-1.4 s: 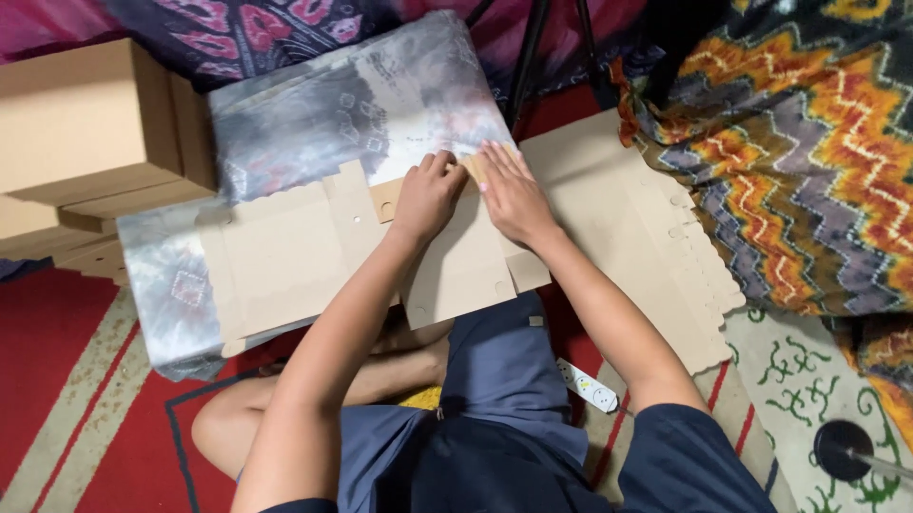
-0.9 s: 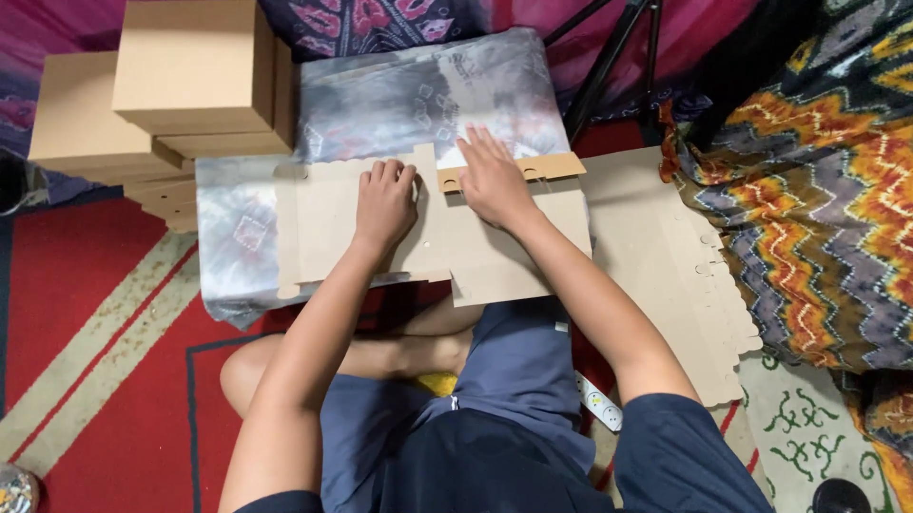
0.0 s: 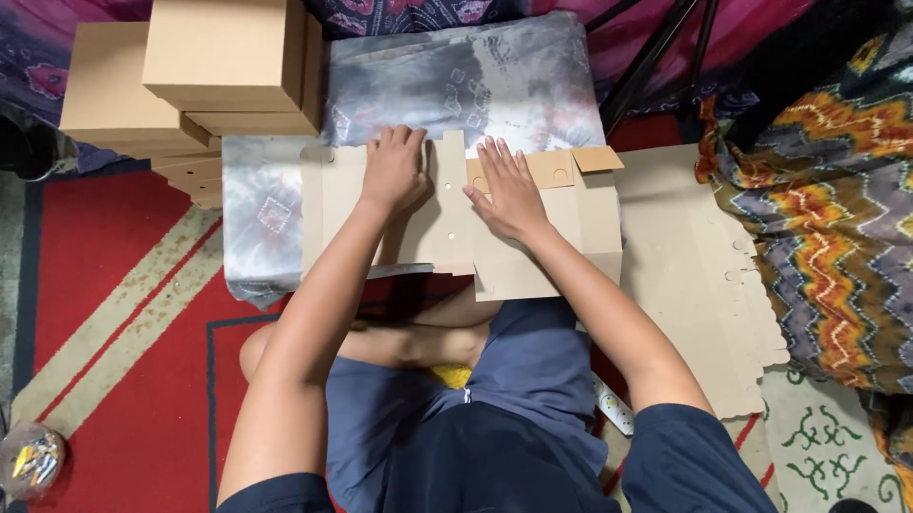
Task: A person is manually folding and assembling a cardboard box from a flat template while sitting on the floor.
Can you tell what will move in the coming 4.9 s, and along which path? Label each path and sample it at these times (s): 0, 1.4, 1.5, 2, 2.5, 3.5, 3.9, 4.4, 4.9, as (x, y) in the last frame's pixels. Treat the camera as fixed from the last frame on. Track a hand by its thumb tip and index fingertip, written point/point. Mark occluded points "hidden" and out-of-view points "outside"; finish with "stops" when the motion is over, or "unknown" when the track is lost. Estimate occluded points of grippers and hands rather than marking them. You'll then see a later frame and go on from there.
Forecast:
flat cardboard box template: (459, 217) (475, 227) (474, 226) (472, 222) (473, 225) (484, 223) (505, 225) (511, 239) (518, 211)
left hand: (416, 177)/(423, 135) (437, 189)/(450, 174) (437, 188)/(450, 176) (437, 191)/(450, 175) (438, 190)/(450, 175) (405, 162)/(407, 134) (413, 185)/(412, 175) (387, 205)/(396, 193) (395, 206)/(394, 197)
right hand: (461, 187)/(477, 149) (443, 184)/(448, 149) (451, 183)/(459, 147) (470, 174)/(483, 141) (458, 180)/(471, 140) (467, 181)/(470, 144) (484, 178)/(489, 138) (440, 199)/(441, 170) (384, 224)/(385, 174)

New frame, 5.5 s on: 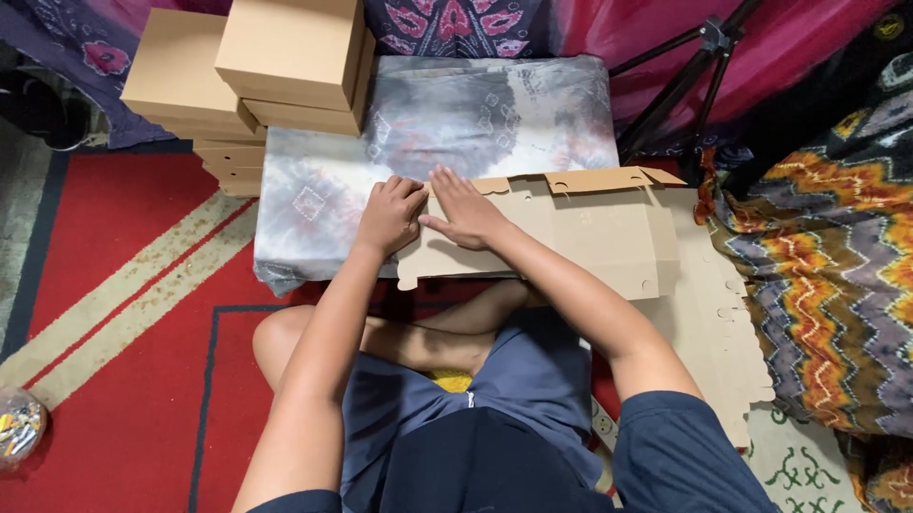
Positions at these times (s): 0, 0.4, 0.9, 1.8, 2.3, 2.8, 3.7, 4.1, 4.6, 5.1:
flat cardboard box template: (539, 227) (544, 222) (560, 224) (564, 232) (574, 227) (508, 221) (477, 223) (478, 224) (480, 165) (484, 177)
left hand: (419, 205)/(423, 203) (417, 205)/(424, 202) (420, 207)/(418, 198) (442, 200)/(436, 193) (435, 211)/(441, 190) (355, 159)/(360, 161) (413, 149)/(400, 131) (418, 144)/(393, 113) (405, 70)/(401, 57) (424, 90)/(426, 92)
right hand: (418, 221)/(432, 175) (448, 224)/(466, 180) (462, 227)/(469, 183) (449, 220)/(459, 180) (499, 199)/(491, 164) (497, 124)/(497, 131) (535, 160)/(537, 131) (525, 139)/(539, 115) (545, 64)/(555, 46) (548, 109)/(556, 101)

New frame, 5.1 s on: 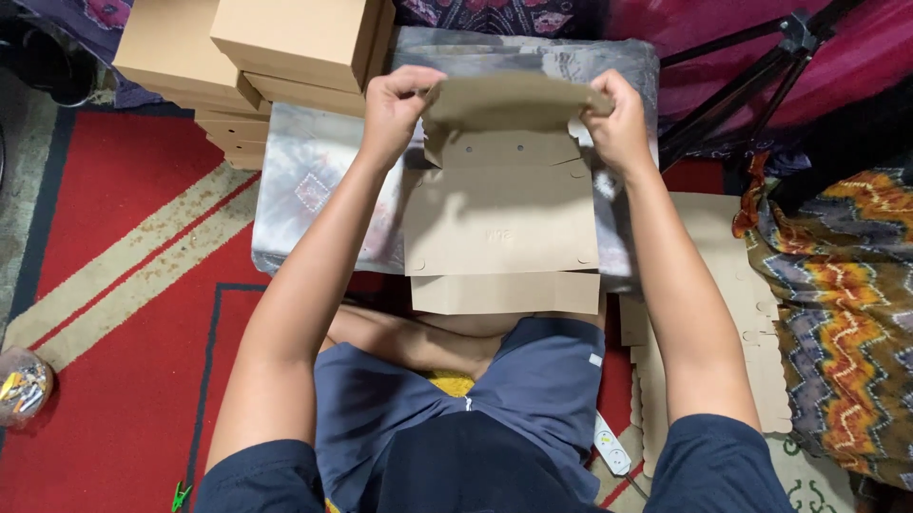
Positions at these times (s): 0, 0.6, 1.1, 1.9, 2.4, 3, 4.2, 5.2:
flat cardboard box template: (504, 185) (502, 220) (499, 219) (497, 220) (492, 230) stops
left hand: (443, 84)/(446, 85) (451, 169)/(452, 164) (419, 173)/(410, 139) (420, 135)/(419, 115) (450, 157)/(450, 143) (458, 164)/(456, 140) (444, 167)/(454, 142) (442, 170)/(454, 146)
right hand: (585, 111)/(595, 105) (571, 193)/(548, 187) (542, 196)/(547, 179) (542, 197)/(547, 179) (473, 173)/(472, 136) (462, 167)/(473, 129) (469, 178)/(474, 136) (472, 170)/(488, 130)

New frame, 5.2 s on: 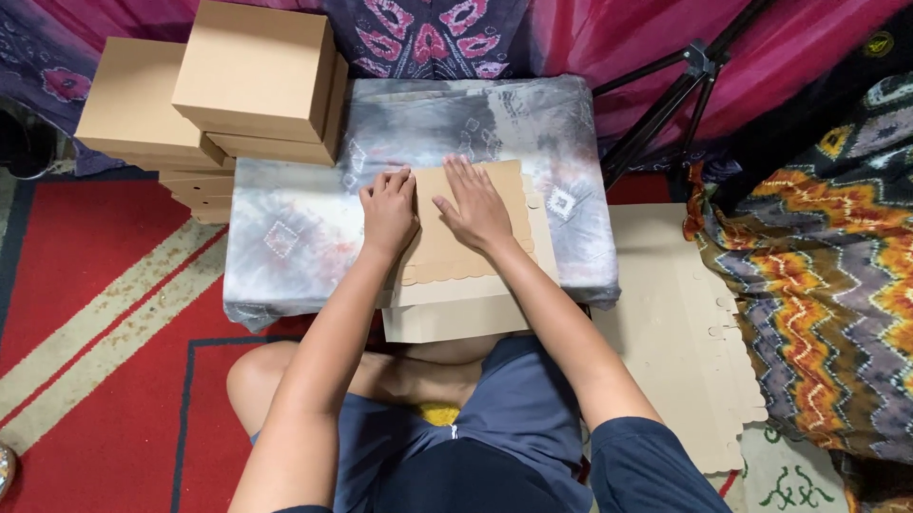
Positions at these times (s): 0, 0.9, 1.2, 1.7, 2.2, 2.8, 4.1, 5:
right hand: (432, 199)/(444, 162) (431, 201)/(442, 162) (441, 185)/(469, 148) (429, 201)/(444, 161) (433, 196)/(447, 161) (444, 185)/(472, 151) (440, 193)/(446, 160) (436, 182)/(452, 148)

